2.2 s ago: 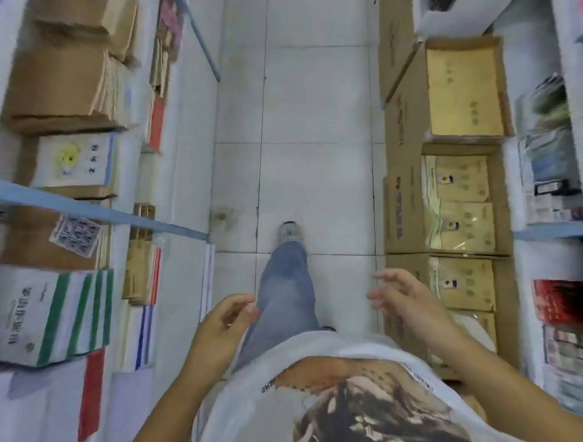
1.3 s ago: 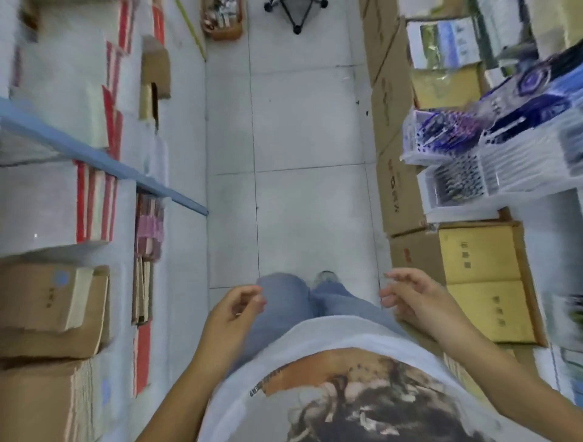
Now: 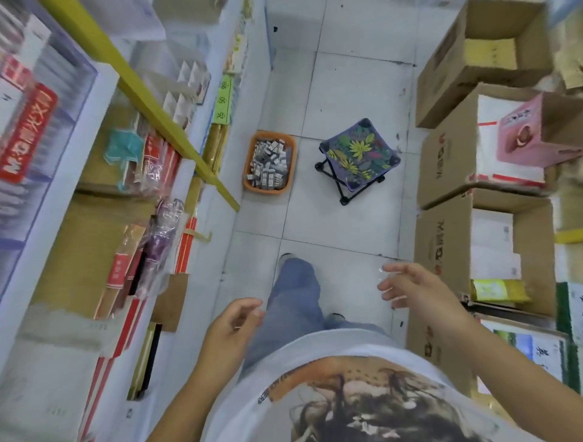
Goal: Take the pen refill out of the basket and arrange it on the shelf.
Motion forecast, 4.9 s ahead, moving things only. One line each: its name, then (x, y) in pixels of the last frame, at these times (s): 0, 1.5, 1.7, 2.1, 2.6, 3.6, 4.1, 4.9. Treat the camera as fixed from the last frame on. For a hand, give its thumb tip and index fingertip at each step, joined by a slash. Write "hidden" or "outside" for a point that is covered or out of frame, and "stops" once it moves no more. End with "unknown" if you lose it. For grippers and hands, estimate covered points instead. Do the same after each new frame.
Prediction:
bunch of refill cases: hidden hidden hidden hidden hidden (267, 177) (268, 176) (254, 139)
left hand: (258, 312)/(263, 306) (237, 89)/(235, 81) (234, 69)/(234, 59) (253, 86)/(251, 86) (276, 156)/(271, 162) (272, 178)/(259, 180) (269, 174)/(263, 178) (261, 135)/(253, 136)
right hand: (390, 278)/(383, 270) (294, 33)/(286, 34) (292, 18)/(283, 20) (255, 20)/(252, 26) (277, 128)/(269, 130) (281, 153)/(272, 149) (277, 152)/(274, 152) (251, 134)/(247, 135)

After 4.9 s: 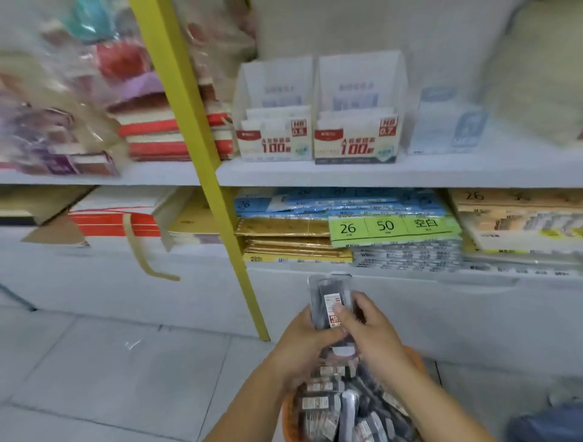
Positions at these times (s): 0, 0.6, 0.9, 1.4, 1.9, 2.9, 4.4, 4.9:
bunch of refill cases: (331, 313) (274, 208) (268, 196) (243, 159) (211, 140) (195, 136) stops
clear refill case with red label: hidden (339, 196) (338, 174) (312, 109) (247, 66) (222, 63) hidden hidden
clear refill case with red label: hidden hidden hidden hidden hidden (262, 98) (248, 86) (247, 75)
left hand: (350, 332)/(347, 314) (301, 222)/(289, 197) (292, 199)/(277, 181) (265, 162)/(256, 153) (231, 143)/(224, 130) (224, 128)/(231, 123) (212, 129)/(221, 123) (208, 124)/(218, 121)
right hand: (335, 301)/(332, 293) (333, 193)/(335, 167) (338, 142)/(323, 144) (322, 86)/(313, 64) (246, 56)/(241, 23) (251, 77)/(240, 80) (240, 59)/(238, 48) (238, 42)/(238, 34)

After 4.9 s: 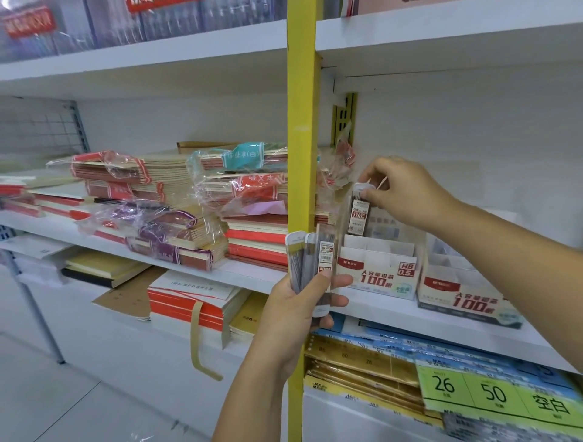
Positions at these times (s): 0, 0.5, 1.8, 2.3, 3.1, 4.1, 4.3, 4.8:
clear refill case with red label: hidden (343, 272) (356, 213) hidden hidden hidden hidden hidden
clear refill case with red label: hidden hidden hidden hidden (366, 258) (357, 222) (356, 216) (356, 216)
clear refill case with red label: hidden hidden hidden hidden hidden (339, 251) (345, 262) (405, 185)
left hand: (331, 264)/(333, 256) (345, 269)/(347, 260) (327, 267)/(335, 256) (336, 269)/(344, 264) (343, 272)/(346, 267) (334, 265)/(347, 252) (358, 278)/(350, 247) (368, 276)/(352, 231)
right hand: (357, 187)/(359, 182) (343, 248)/(330, 230) (357, 204)/(360, 183) (347, 226)/(343, 223) (378, 229)/(379, 212) (353, 219)/(344, 225) (362, 231)/(348, 219) (420, 160)/(419, 151)

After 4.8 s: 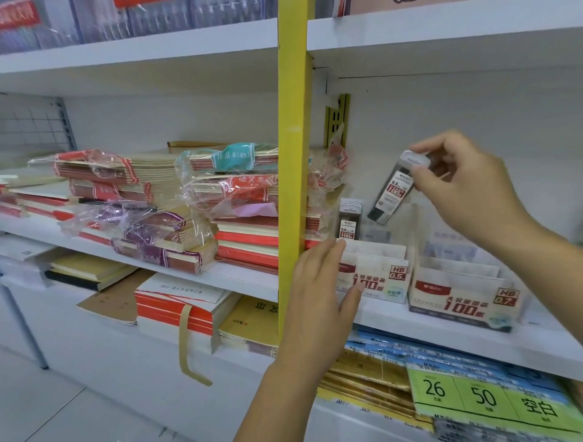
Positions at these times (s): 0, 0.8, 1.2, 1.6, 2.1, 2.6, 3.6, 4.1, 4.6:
clear refill case with red label: (396, 189) (371, 224) stops
bunch of refill cases: hidden hidden hidden outside outside outside outside (401, 434) (369, 390)
clear refill case with red label: hidden hidden hidden hidden hidden hidden outside (473, 427) (464, 405)
left hand: (360, 280)/(343, 234) (357, 289)/(352, 251) outside outside outside outside outside outside/(408, 426) (401, 417)/(369, 378)
right hand: (412, 163)/(410, 154) (397, 195)/(385, 179) outside outside outside outside outside (463, 436)/(480, 408) (480, 401)/(480, 371)

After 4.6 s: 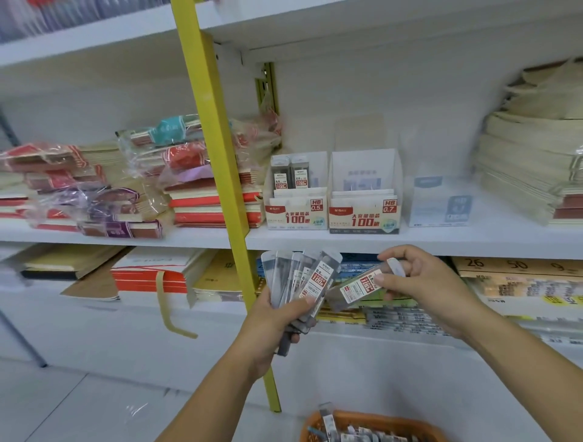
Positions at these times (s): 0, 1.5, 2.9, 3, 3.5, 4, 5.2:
bunch of refill cases: (298, 290) (230, 214) (234, 215) (235, 212) (235, 215) (238, 216) (247, 216)
clear refill case with red label: hidden (261, 200) (292, 173) (292, 173) hidden hidden hidden
clear refill case with red label: hidden hidden (260, 204) (264, 202) (297, 151) (296, 168) (284, 167)
clear refill case with red label: hidden hidden hidden hidden (252, 207) (258, 208) (309, 161)
left hand: (316, 298)/(303, 286) (261, 223)/(249, 212) (260, 221)/(246, 214) (264, 221)/(249, 213) (262, 218)/(252, 212) (264, 221)/(252, 214) (268, 221)/(263, 211)
right hand: (373, 279)/(374, 261) (265, 166)/(262, 162) (298, 150)/(294, 143) (283, 156)/(277, 152) (302, 141)/(302, 123) (294, 162)/(291, 147) (306, 147)/(305, 137)

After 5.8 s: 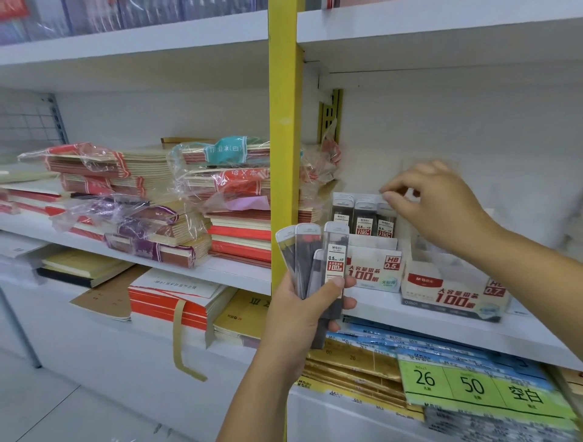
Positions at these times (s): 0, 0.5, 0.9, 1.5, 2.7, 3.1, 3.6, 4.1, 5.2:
bunch of refill cases: (314, 269) (310, 270) (308, 268) (312, 268) (313, 257) (312, 254) (330, 256) (327, 262) (319, 251)
clear refill case with red label: (335, 262) (395, 202) (388, 208) (383, 226) hidden hidden hidden hidden hidden
clear refill case with red label: hidden (324, 293) (323, 286) (331, 285) (399, 200) (390, 215) hidden hidden hidden
clear refill case with red label: hidden hidden hidden hidden hidden hidden (339, 253) (368, 264) (386, 221)
left hand: (345, 277)/(332, 258) (327, 270)/(330, 259) (328, 266)/(328, 254) (336, 266)/(333, 252) (330, 266)/(340, 262) (326, 265)/(334, 258) (343, 265)/(354, 258) (358, 278)/(361, 262) (324, 260)/(340, 266)
right hand: (383, 192)/(378, 189) (406, 176)/(414, 163) (383, 190)/(383, 181) (360, 213)/(355, 211) (410, 174)/(410, 162) (391, 196)/(386, 193) (353, 224)/(340, 216) (380, 223)/(373, 215) (382, 196)/(380, 191)

